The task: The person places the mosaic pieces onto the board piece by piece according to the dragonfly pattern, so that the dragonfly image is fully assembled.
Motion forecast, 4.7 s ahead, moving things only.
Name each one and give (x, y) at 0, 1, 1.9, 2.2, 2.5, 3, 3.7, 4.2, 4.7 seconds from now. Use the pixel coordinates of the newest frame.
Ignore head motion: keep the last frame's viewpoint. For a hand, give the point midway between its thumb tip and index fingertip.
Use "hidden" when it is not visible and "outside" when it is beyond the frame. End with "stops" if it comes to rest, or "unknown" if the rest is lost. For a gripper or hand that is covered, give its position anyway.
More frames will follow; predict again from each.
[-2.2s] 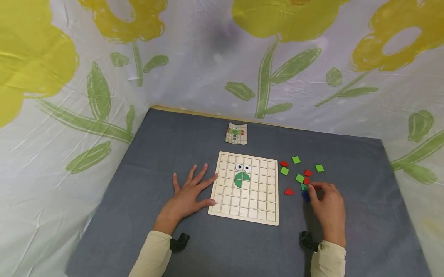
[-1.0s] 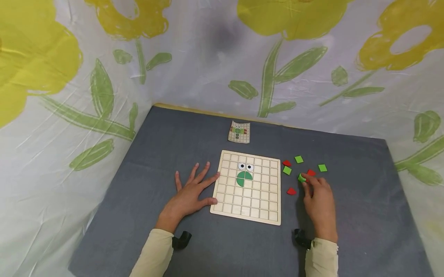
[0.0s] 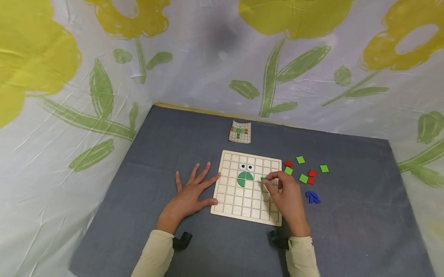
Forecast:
dark green quarter-circle tile: (264, 179) (249, 184) stops
right hand: (260, 180) (246, 181) (246, 182) (245, 182) (245, 183) (244, 182) (242, 184) (244, 184) (255, 182)

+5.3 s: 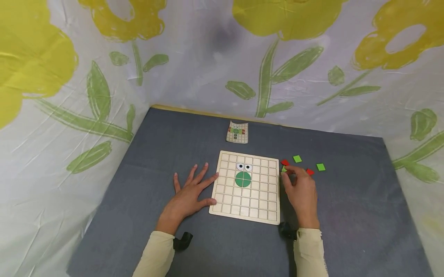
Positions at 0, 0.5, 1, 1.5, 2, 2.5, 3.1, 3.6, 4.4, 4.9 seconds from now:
light green square tile: (284, 169) (285, 169) (285, 170) (285, 172) (269, 169) (250, 172) (235, 173) (232, 173) stops
right hand: (277, 170) (281, 169) (280, 170) (280, 171) (263, 169) (244, 172) (230, 173) (226, 173) stops

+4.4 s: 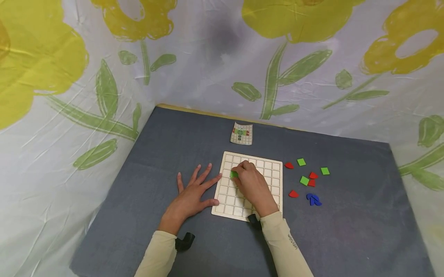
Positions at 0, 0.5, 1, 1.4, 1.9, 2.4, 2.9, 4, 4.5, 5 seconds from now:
red quarter-circle tile: (293, 194) (293, 194) (293, 194) (293, 194) (293, 194) (293, 193) (292, 192) (262, 181) (240, 173) (230, 171)
right hand: (228, 174) (229, 174) (247, 171) (274, 181) (286, 193) (284, 192) (283, 192) (257, 179) (236, 172) (226, 169)

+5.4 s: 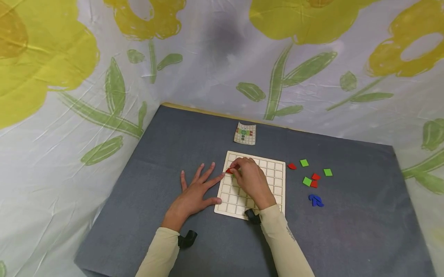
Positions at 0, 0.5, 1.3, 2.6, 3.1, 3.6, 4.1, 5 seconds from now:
light green square tile: (307, 182) (307, 182) (307, 182) (307, 182) (307, 182) (307, 182) (307, 181) (285, 177)
right hand: (225, 169) (225, 170) (225, 172) (243, 169) (274, 169) (297, 174) (300, 179) (279, 176)

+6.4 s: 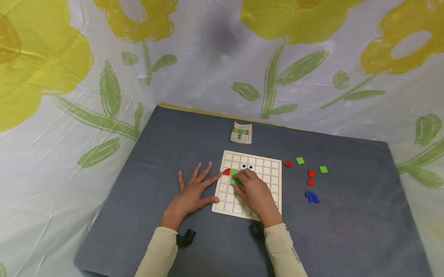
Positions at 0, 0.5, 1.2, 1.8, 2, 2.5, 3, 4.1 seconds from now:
right hand: (229, 181) (226, 181) (227, 181) (226, 181) (228, 180) (239, 176) (261, 169) (280, 164)

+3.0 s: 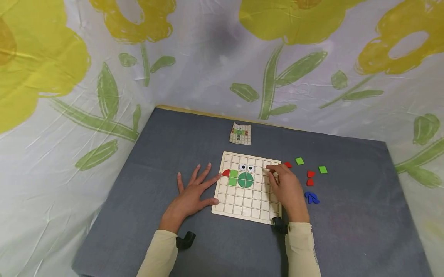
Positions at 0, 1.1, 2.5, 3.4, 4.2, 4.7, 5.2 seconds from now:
red quarter-circle tile: (288, 165) (286, 165) (261, 170) (230, 177) (223, 181) stops
right hand: (260, 170) (279, 164) (257, 169) (227, 176) (219, 179) stops

